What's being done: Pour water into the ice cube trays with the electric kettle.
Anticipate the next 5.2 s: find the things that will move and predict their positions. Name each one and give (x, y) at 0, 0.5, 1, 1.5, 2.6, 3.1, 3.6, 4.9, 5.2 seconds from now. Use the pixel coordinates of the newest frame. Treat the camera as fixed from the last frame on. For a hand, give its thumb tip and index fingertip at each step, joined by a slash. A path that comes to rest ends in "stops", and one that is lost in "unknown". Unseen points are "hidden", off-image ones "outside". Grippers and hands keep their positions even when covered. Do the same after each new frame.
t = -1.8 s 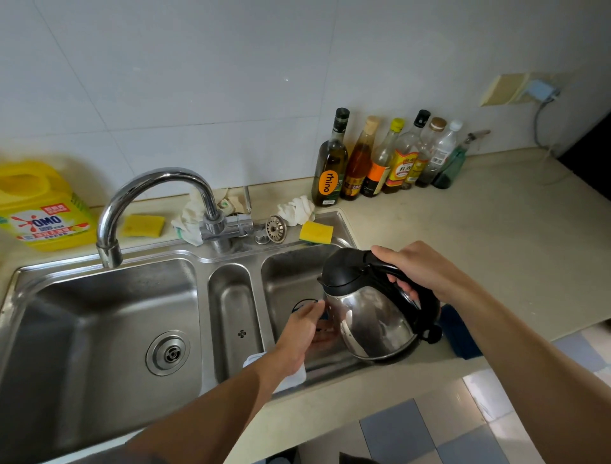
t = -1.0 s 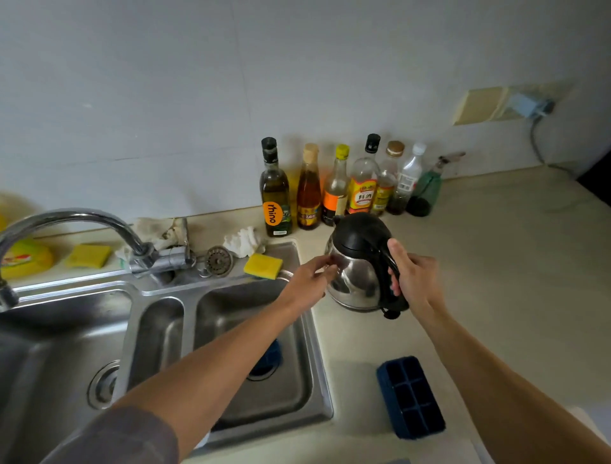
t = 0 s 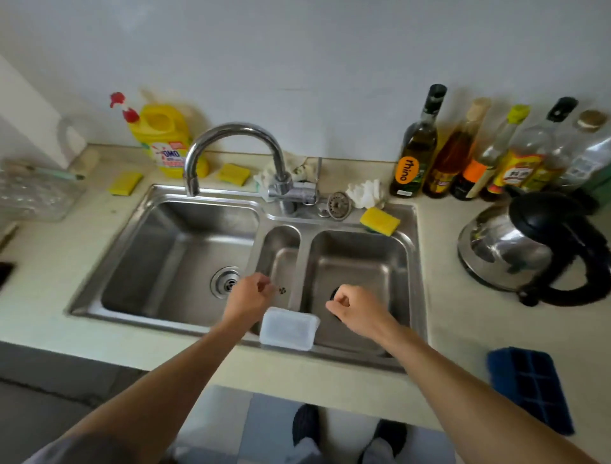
blue ice cube tray: (352, 304) (352, 304) (352, 304) (352, 304) (352, 304) (352, 303) (355, 285) (363, 226) (350, 213)
clear plastic tray lid: (289, 328) (288, 330) (292, 326) (354, 291) (353, 299) (353, 298) (357, 281) (365, 221) (351, 208)
left hand: (270, 285)/(271, 287) (269, 318)/(267, 311) (265, 312)/(267, 307) (330, 287)/(332, 288) unknown
right hand: (328, 303)/(336, 310) (315, 325)/(315, 329) (318, 321)/(320, 319) (372, 292)/(375, 286) (373, 308)/(369, 304) (372, 307)/(367, 306) (376, 292)/(372, 292) (375, 210)/(370, 228) (350, 234)/(348, 227)

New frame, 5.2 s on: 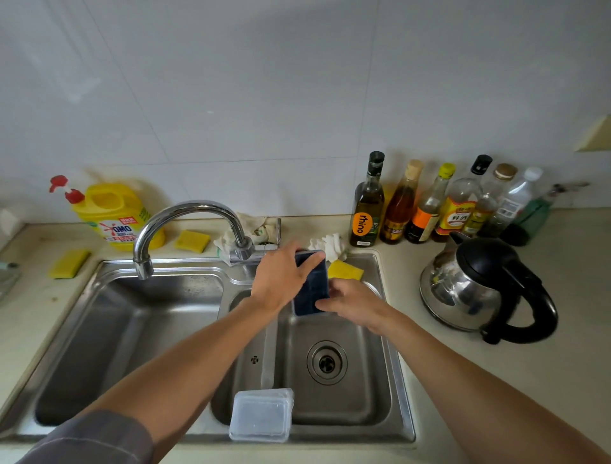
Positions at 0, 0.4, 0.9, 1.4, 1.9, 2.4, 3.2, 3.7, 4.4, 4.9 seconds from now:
blue ice cube tray: (311, 283) (310, 285) (309, 294) (315, 302) (444, 323) (567, 400) (558, 400) stops
blue ice cube tray: (507, 419) (507, 419) (507, 419) (507, 419) (507, 419) (507, 419) (501, 414) (506, 405) (337, 354) (328, 359)
stack of blue ice cube trays: hidden hidden hidden hidden hidden hidden (496, 431) (506, 437) (503, 420) (503, 420)
clear plastic tray lid: (311, 282) (310, 284) (310, 293) (316, 301) (444, 322) (569, 398) (577, 403) stops
left hand: (322, 252)/(301, 256) (322, 260)/(301, 254) (322, 268)/(301, 263) (327, 276)/(308, 273) (428, 290)/(429, 309) (492, 397)/(480, 382) (476, 408)/(475, 410) (483, 399)/(477, 404) (316, 339)/(322, 352) (311, 350)/(313, 356)
right hand: (315, 302)/(312, 294) (312, 305)/(307, 291) (312, 314)/(308, 299) (319, 324)/(314, 307) (481, 320)/(479, 328) outside/(604, 415) (546, 418)/(545, 415) (551, 400)/(548, 398) (363, 346)/(359, 341) (348, 354)/(343, 353)

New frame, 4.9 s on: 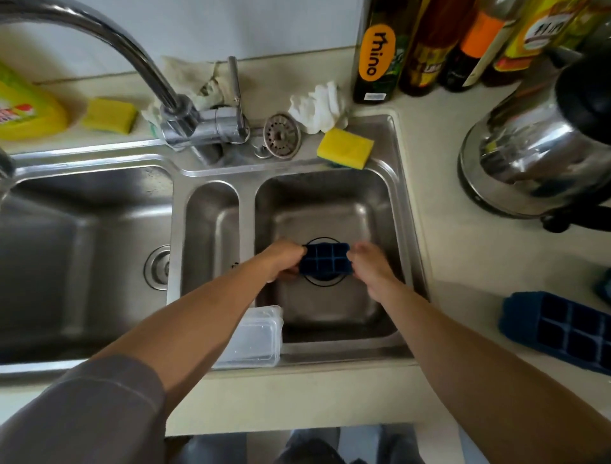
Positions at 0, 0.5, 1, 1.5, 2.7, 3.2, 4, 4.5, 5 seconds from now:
steel electric kettle: (544, 144) (544, 144) (553, 146) (532, 149) (419, 258) stops
left hand: (303, 253)/(306, 258) (311, 239)/(311, 244) (441, 234)/(447, 243) (454, 245)/(462, 255) (338, 280)/(370, 283) (341, 283)/(372, 285) (345, 285)/(372, 282) (348, 289)/(374, 286) (345, 291)/(372, 290)
right hand: (351, 254)/(344, 255) (364, 239)/(362, 232) outside outside (446, 180)/(499, 261) (407, 177)/(463, 249) (391, 171)/(450, 231) (387, 173)/(446, 230) (385, 178)/(451, 232)

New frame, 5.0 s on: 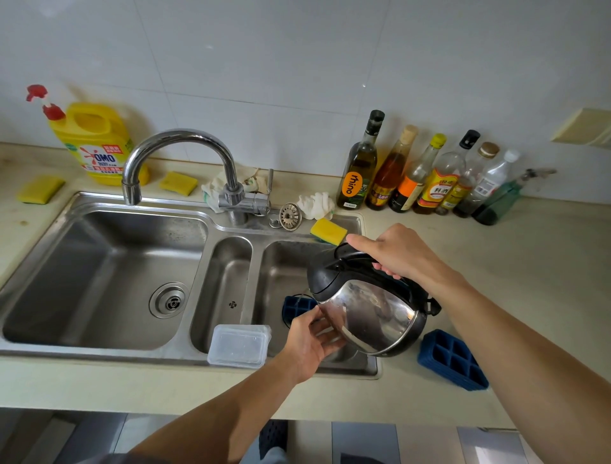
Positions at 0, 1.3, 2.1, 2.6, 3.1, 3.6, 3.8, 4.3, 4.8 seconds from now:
steel electric kettle: (368, 301) (388, 304) (399, 302) (398, 300) (396, 297) (391, 294) (385, 293) (379, 292) (371, 289)
left hand: (320, 310)/(336, 314) (337, 314)/(352, 318) (347, 311)/(362, 317) (346, 307)/(361, 312) (346, 304)/(361, 309) (341, 303)/(354, 307) (336, 301)/(349, 305) (331, 300)/(344, 306) (323, 299)/(338, 303)
right hand: (348, 235)/(375, 265) (368, 234)/(401, 267) (380, 230)/(411, 264) (380, 227)/(409, 261) (377, 223)/(406, 258) (371, 222)/(399, 255) (363, 221)/(392, 253) (355, 221)/(384, 252) (345, 219)/(373, 246)

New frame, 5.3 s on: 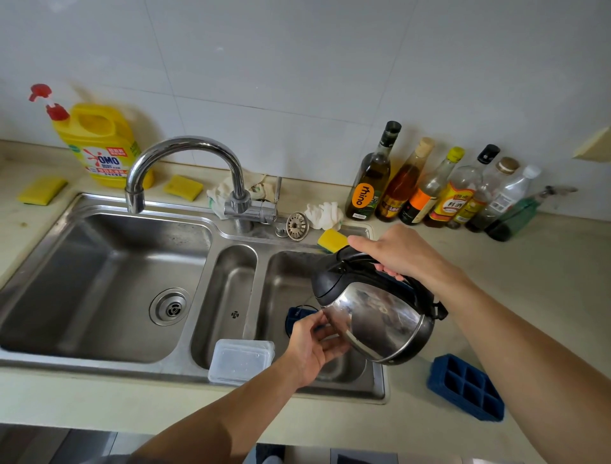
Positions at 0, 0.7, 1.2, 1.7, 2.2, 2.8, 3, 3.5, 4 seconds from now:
steel electric kettle: (374, 307) (374, 305) (419, 275) (452, 251) stops
clear plastic tray lid: (241, 362) (241, 362) (241, 362) (241, 362) (241, 362) (244, 366) (243, 365) (289, 331) (310, 314)
left hand: (325, 315)/(337, 320) (320, 310)/(336, 315) (380, 259)/(382, 257) (446, 246)/(440, 237) (362, 278)/(367, 280) (215, 360)/(211, 368) (214, 361)/(212, 354) (254, 330)/(258, 323) (289, 308)/(289, 305)
right hand: (348, 235)/(377, 268) (363, 236)/(388, 272) (476, 234)/(473, 273) (524, 244)/(514, 272) (461, 268)/(461, 273) (268, 361)/(272, 365) (266, 364)/(270, 368) (314, 331)/(315, 327) (327, 325)/(330, 319)

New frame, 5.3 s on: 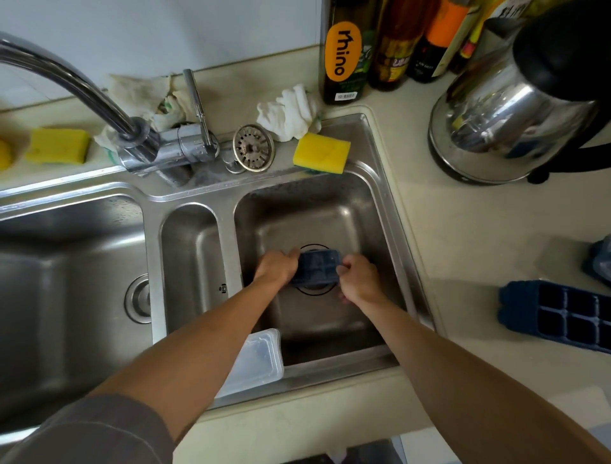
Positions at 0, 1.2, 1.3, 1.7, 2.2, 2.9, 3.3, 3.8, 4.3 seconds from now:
blue ice cube tray: (317, 268) (374, 227) (381, 206) (360, 211) (358, 214) (346, 174) (326, 170) (350, 186) outside
clear plastic tray lid: (317, 267) (418, 271) (430, 245) (389, 246) (380, 245) (369, 190) (329, 181) (402, 211) outside
left hand: (295, 245)/(290, 263) (396, 146)/(365, 207) (374, 126)/(357, 188) (338, 161)/(334, 202) (359, 158)/(338, 196) (370, 124)/(320, 119) (338, 120)/(292, 113) (364, 132)/(336, 165) outside
right hand: (339, 266)/(335, 271) (416, 182)/(421, 171) (438, 157)/(414, 217) (399, 154)/(379, 215) (385, 143)/(362, 194) (346, 219)/(336, 155) (321, 209)/(312, 151) (376, 220)/(369, 182) outside

